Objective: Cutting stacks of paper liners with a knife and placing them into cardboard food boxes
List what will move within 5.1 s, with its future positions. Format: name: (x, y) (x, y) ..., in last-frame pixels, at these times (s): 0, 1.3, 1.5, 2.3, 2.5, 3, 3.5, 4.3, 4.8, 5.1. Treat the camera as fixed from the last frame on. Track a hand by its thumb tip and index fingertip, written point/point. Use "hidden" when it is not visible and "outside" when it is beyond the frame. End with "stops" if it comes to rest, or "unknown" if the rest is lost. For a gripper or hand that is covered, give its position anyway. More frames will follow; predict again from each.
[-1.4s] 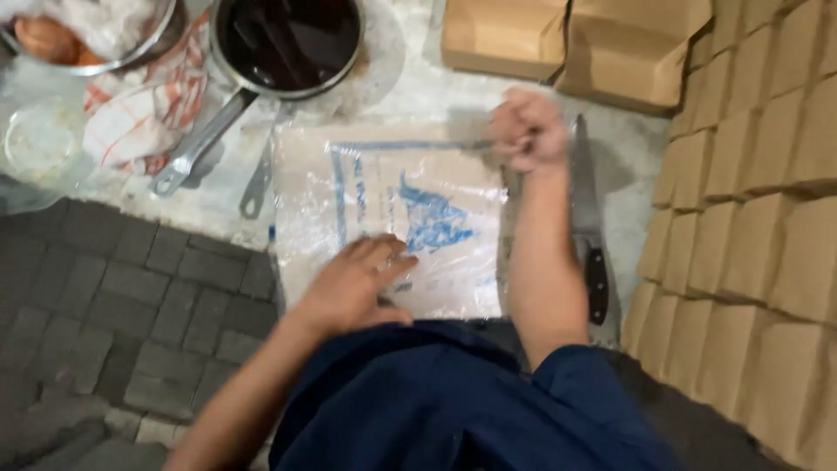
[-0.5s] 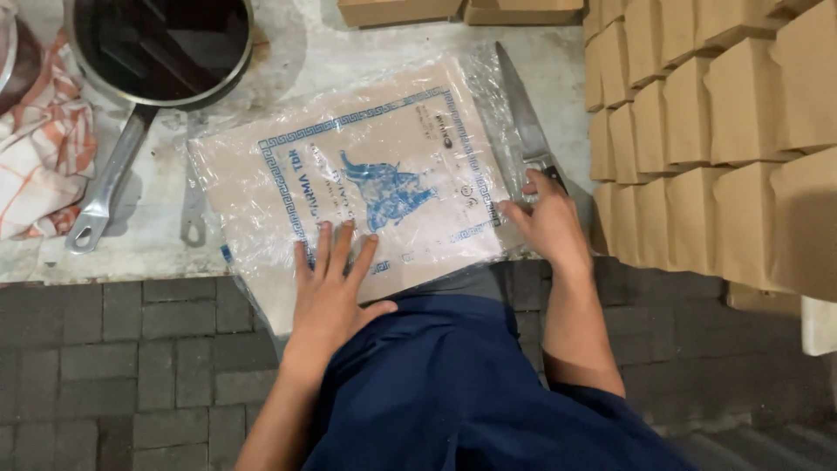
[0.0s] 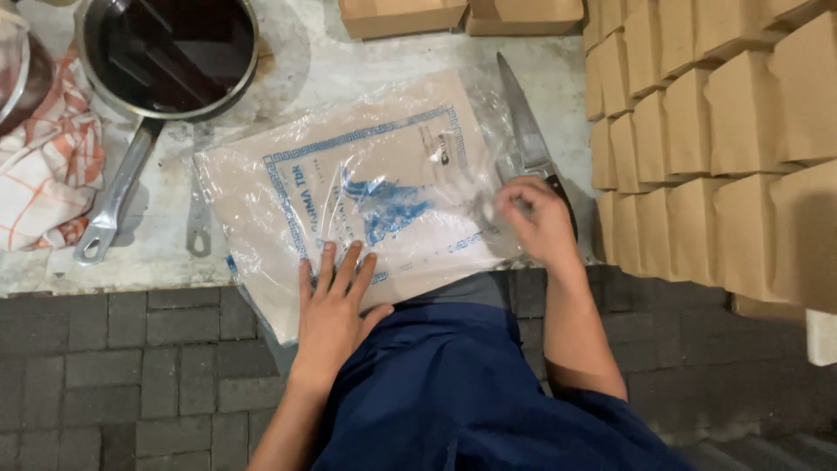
plastic pack of brown paper with blue print: (366, 199) (365, 199) (360, 198) (364, 185) (366, 184) (366, 182) stops
left hand: (393, 306)/(375, 254) (436, 304)/(420, 250) (498, 232)/(517, 209) (479, 173)/(496, 169) (478, 174)/(493, 171) (477, 179)/(496, 170) (474, 177)/(498, 162) (472, 179)/(496, 162) (472, 180)/(502, 169) (472, 179)/(509, 169)
right hand: (500, 203)/(498, 202) (505, 207)/(506, 197) (505, 203)/(510, 189) stops

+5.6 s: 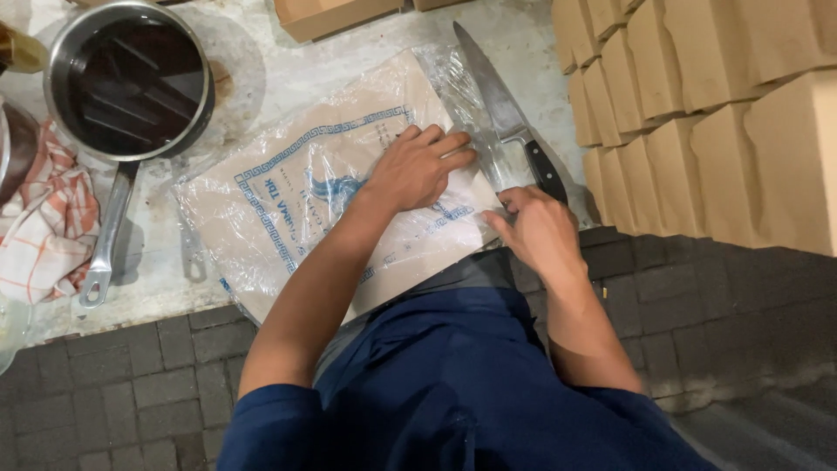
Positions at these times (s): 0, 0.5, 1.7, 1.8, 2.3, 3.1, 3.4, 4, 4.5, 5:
left hand: (442, 170)/(473, 156) (439, 172)/(471, 157) (447, 173)/(483, 167) (451, 175)/(482, 172) (454, 176)/(485, 174) (450, 178)/(485, 175) (456, 183)/(486, 181) (459, 184)/(487, 181) (457, 183)/(483, 181) (485, 227)/(469, 213)

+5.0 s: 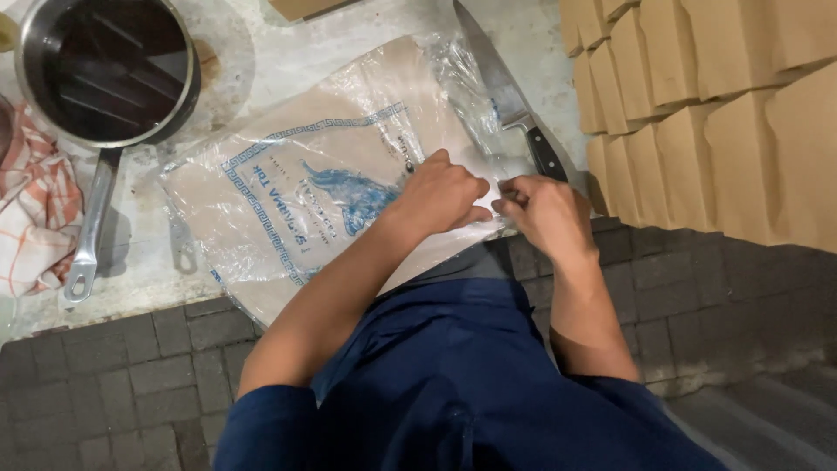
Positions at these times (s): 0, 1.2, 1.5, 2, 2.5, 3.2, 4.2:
plastic pack of brown paper with blue print: (333, 178) (347, 199) (353, 194) (357, 192) (349, 193) (348, 193) (343, 201)
left hand: (486, 218)/(470, 203) (494, 232)/(489, 217) (490, 237)/(486, 221) (489, 236)/(485, 218) (490, 234)/(489, 223) (488, 232)/(488, 221) (519, 229)/(514, 231)
right hand: (501, 206)/(503, 193) (517, 214)/(514, 203) (520, 226)/(511, 218) (513, 226)/(503, 214) (513, 227)/(506, 212) (514, 226)/(508, 216) (541, 205)/(518, 210)

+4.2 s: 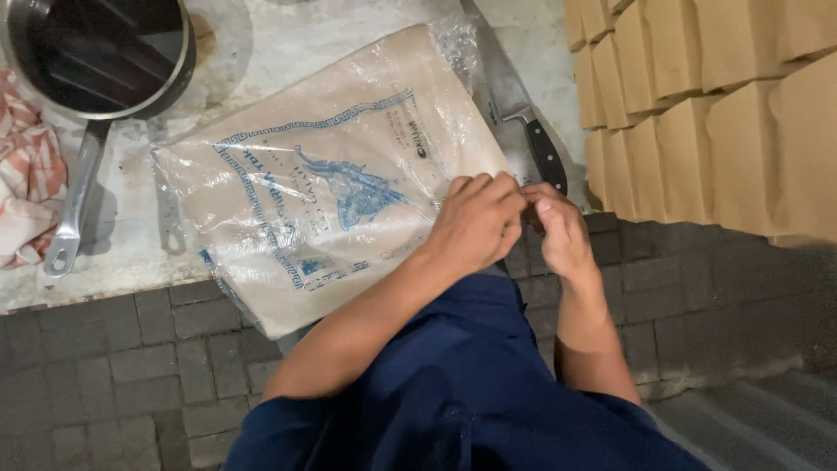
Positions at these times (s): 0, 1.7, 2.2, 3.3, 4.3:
stack of brown paper liner sheets: hidden (584, 170) (366, 180) (332, 191) (335, 165)
left hand: (516, 220)/(511, 223) (348, 228)/(396, 184) (230, 232)/(158, 183) (335, 316)/(353, 308) (250, 200)/(245, 219)
right hand: (538, 197)/(515, 202) outside (528, 195)/(526, 197) (509, 211)/(521, 170) (446, 177)/(451, 127)

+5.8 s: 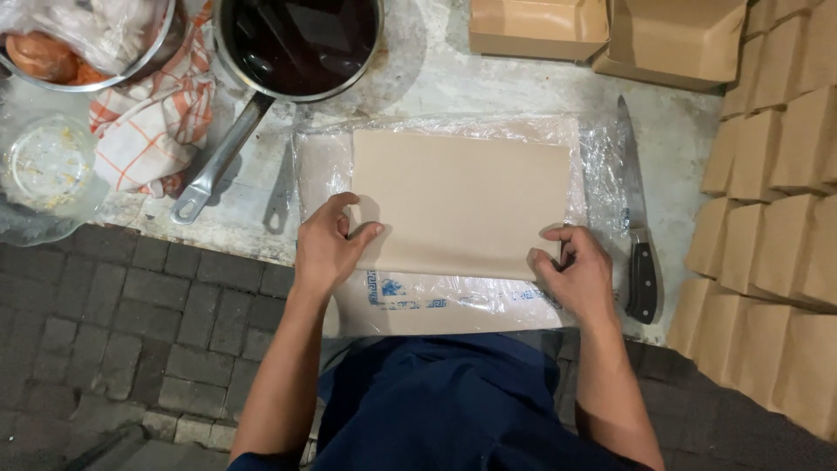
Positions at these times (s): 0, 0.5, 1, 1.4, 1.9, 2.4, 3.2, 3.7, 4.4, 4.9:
left hand: (378, 224)/(353, 205) (373, 217)/(356, 202) (370, 216)/(356, 202) (373, 223)/(366, 198) (436, 277)/(408, 203) (436, 273)/(407, 191) (437, 276)/(407, 189) (439, 274)/(407, 189) (441, 275)/(406, 188) (370, 278)/(364, 196)
right hand: (534, 256)/(547, 239) (536, 253)/(547, 238) (536, 251)/(548, 235) (538, 249)/(548, 232) (537, 252)/(544, 240) (421, 321)/(437, 270) (502, 310)/(506, 273) (550, 309)/(551, 282) (444, 278)/(464, 247) (511, 275)/(537, 236)

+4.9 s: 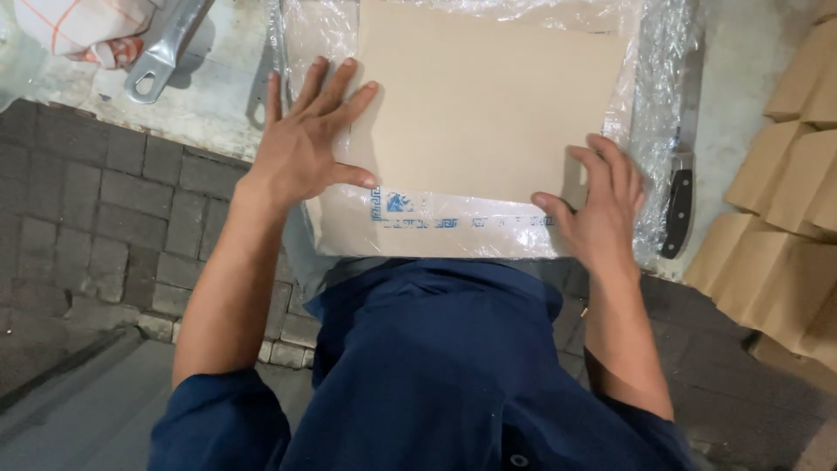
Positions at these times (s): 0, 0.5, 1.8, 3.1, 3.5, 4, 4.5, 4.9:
black-handled kitchen knife: (688, 131) (688, 131) (688, 131) (552, 320) (557, 317) (541, 275) (529, 261) (543, 253)
left hand: (375, 187)/(372, 85) (371, 184)/(360, 90) (474, 235)/(478, 209) (516, 167)/(488, 81) (512, 173)/(494, 89) (556, 205)/(541, 106) (540, 204)/(552, 128) (542, 205)/(551, 127)
right hand: (536, 194)/(572, 151) (587, 201)/(620, 161) (625, 184)/(655, 153) (550, 359)/(546, 339) (550, 349)/(548, 332) (536, 313)/(535, 314) (521, 298)/(517, 291) (523, 281)/(516, 283)

